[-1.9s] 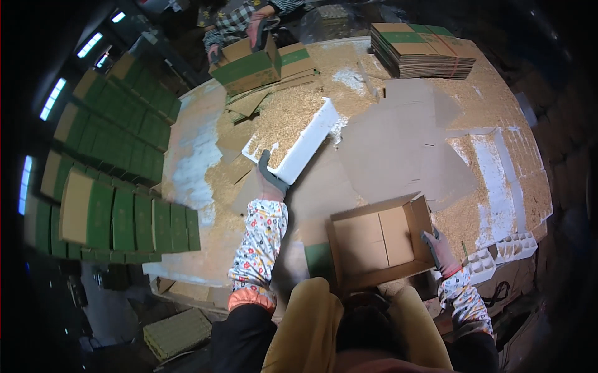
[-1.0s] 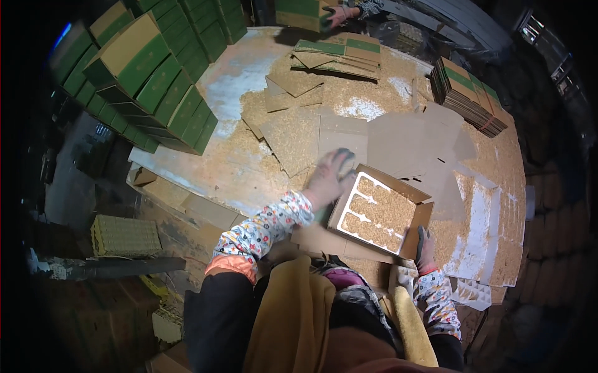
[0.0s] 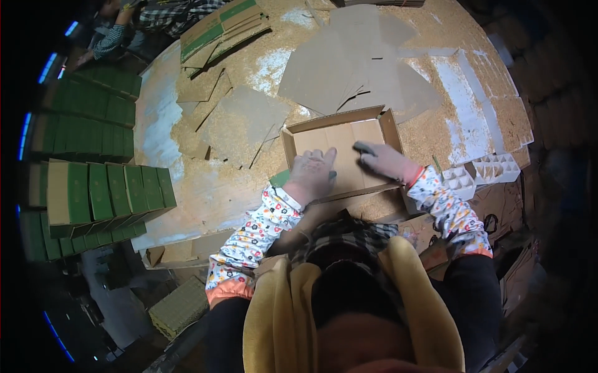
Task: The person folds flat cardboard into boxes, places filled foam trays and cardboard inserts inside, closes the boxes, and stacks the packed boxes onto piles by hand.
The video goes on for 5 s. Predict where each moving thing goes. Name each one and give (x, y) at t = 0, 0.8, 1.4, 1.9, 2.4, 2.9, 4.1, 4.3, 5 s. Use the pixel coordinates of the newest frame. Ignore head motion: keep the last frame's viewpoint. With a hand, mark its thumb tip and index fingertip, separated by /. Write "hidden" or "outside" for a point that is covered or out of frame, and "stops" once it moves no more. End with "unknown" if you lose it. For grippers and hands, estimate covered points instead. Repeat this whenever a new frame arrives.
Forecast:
green and brown cardboard box: (342, 154) (309, 148) (47, 237) (48, 198) stops
green and brown cardboard box: (322, 203) (322, 203) (322, 203) (322, 203) (356, 143) (330, 150) (319, 156) (310, 166) (315, 162)
filled white foam tray: hidden hidden hidden hidden hidden hidden hidden (509, 116) (467, 120)
left hand: (337, 179)/(338, 167) (232, 172)/(240, 167) (66, 233)/(67, 230) (224, 212)/(210, 203) (272, 181)/(268, 170) (343, 211)/(337, 187) (275, 144)/(267, 123) (263, 154)/(258, 130) (271, 143)/(261, 128)
right hand: (369, 157)/(362, 140) (341, 129)/(337, 115) (46, 190)/(59, 170) (347, 179)/(365, 163) (436, 119)/(436, 111) (353, 117)/(378, 91) (393, 133)/(386, 125) (488, 143)/(492, 147) (480, 155)/(470, 145)

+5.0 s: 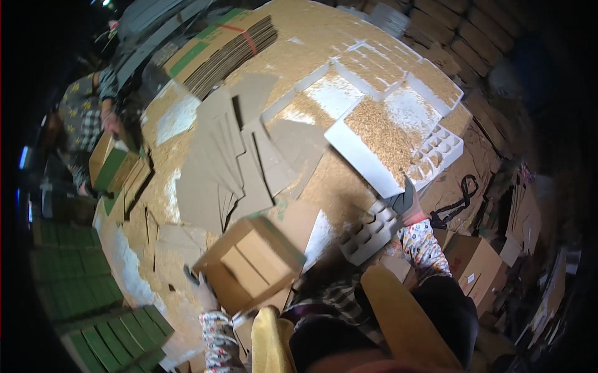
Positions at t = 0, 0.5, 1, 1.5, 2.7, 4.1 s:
green and brown cardboard box: (250, 264) (291, 241) (293, 247) (281, 246) (265, 248) hidden
filled white foam tray: (376, 145) (259, 213) (300, 249) (278, 236) hidden hidden
cardboard insert sheet: hidden hidden (223, 192) (224, 216) (263, 258) hidden
left hand: (206, 269)/(194, 258) (206, 232)/(222, 218) (193, 192)/(183, 187) (222, 248)/(214, 243) (256, 279)/(260, 265) unknown
right hand: (406, 174)/(393, 167) (293, 231)/(288, 207) (340, 245)/(339, 213) (318, 244)/(313, 218) (266, 252)/(263, 243) unknown

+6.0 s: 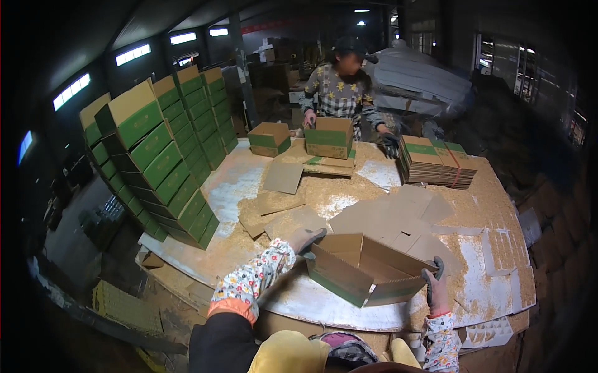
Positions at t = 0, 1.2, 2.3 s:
green and brown cardboard box: (369, 270) (383, 276) (352, 295)
left hand: (328, 239)/(327, 245) (334, 298)/(341, 274) (326, 268)/(325, 255)
right hand: (431, 270)/(439, 259) (437, 271)/(416, 268) (468, 285)/(476, 279)

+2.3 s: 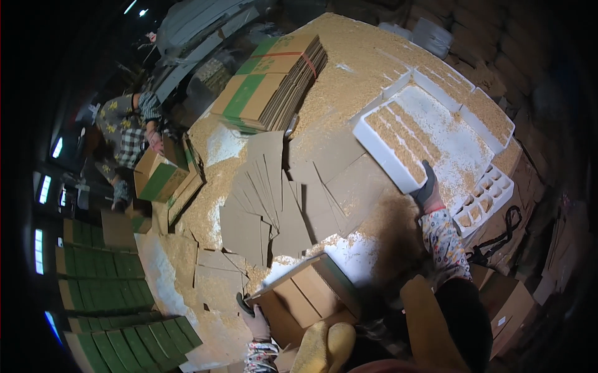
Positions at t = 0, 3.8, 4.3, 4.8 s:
pile of packed green boxes: (136, 347) (138, 297) (139, 264) (140, 277)
left hand: (258, 304)/(246, 293) (183, 330)/(176, 344) (159, 302)/(155, 311) (161, 295)/(156, 308)

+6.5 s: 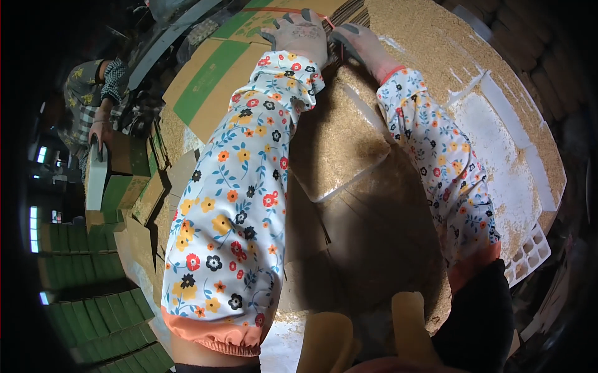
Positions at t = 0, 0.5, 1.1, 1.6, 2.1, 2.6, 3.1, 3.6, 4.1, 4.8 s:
bundle of flat cardboard boxes: (238, 61) (238, 61) (238, 61) (255, 73) (242, 59) (252, 65) (272, 65) (294, 271) (345, 311) (343, 306)
red plastic strap: (325, 19) (336, 45) (361, 124) (299, 258) stops
green and brown cardboard box: hidden hidden hidden hidden (214, 56) (230, 68) (253, 61) (267, 332) (320, 362) outside
left hand: (329, 50)/(304, 13) (314, 35)/(304, 23) (294, 39)/(272, 17) (172, 78)/(176, 83) (208, 114)/(214, 109) (258, 128)/(266, 123) (218, 100)/(220, 106) outside/(322, 371) (256, 368)/(251, 356) outside
right hand: (331, 33)/(332, 32) (333, 52)/(333, 62) (416, 199)/(421, 188) (340, 154)/(357, 114) (219, 170)/(242, 132) (298, 136)/(312, 117) (344, 87)/(326, 64) (389, 354)/(361, 307) (386, 322)/(401, 295) outside

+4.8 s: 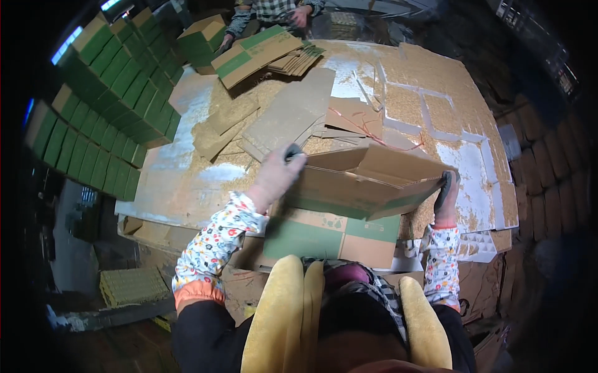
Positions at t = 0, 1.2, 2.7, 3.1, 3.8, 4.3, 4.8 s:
green and brown cardboard box: (366, 182) (359, 200) (303, 185) (363, 174) (379, 211) (364, 185) (363, 193)
filled white foam tray: (500, 182) (500, 182) (498, 203) (423, 157) (376, 197) hidden hidden
cardboard insert sheet: hidden hidden hidden (284, 113) (284, 113) (367, 166) hidden
left hand: (303, 162)/(302, 156) (338, 202)/(313, 174) (286, 157)/(286, 141) (340, 128)/(341, 132) (278, 127)/(259, 115) (354, 194)/(361, 191) (337, 189)/(315, 182)
right hand: (443, 172)/(441, 170) (414, 195)/(408, 185) (475, 222)/(486, 224) (458, 208)/(464, 187) (411, 214)/(415, 205) (405, 174)/(423, 151) (399, 185)/(397, 184)

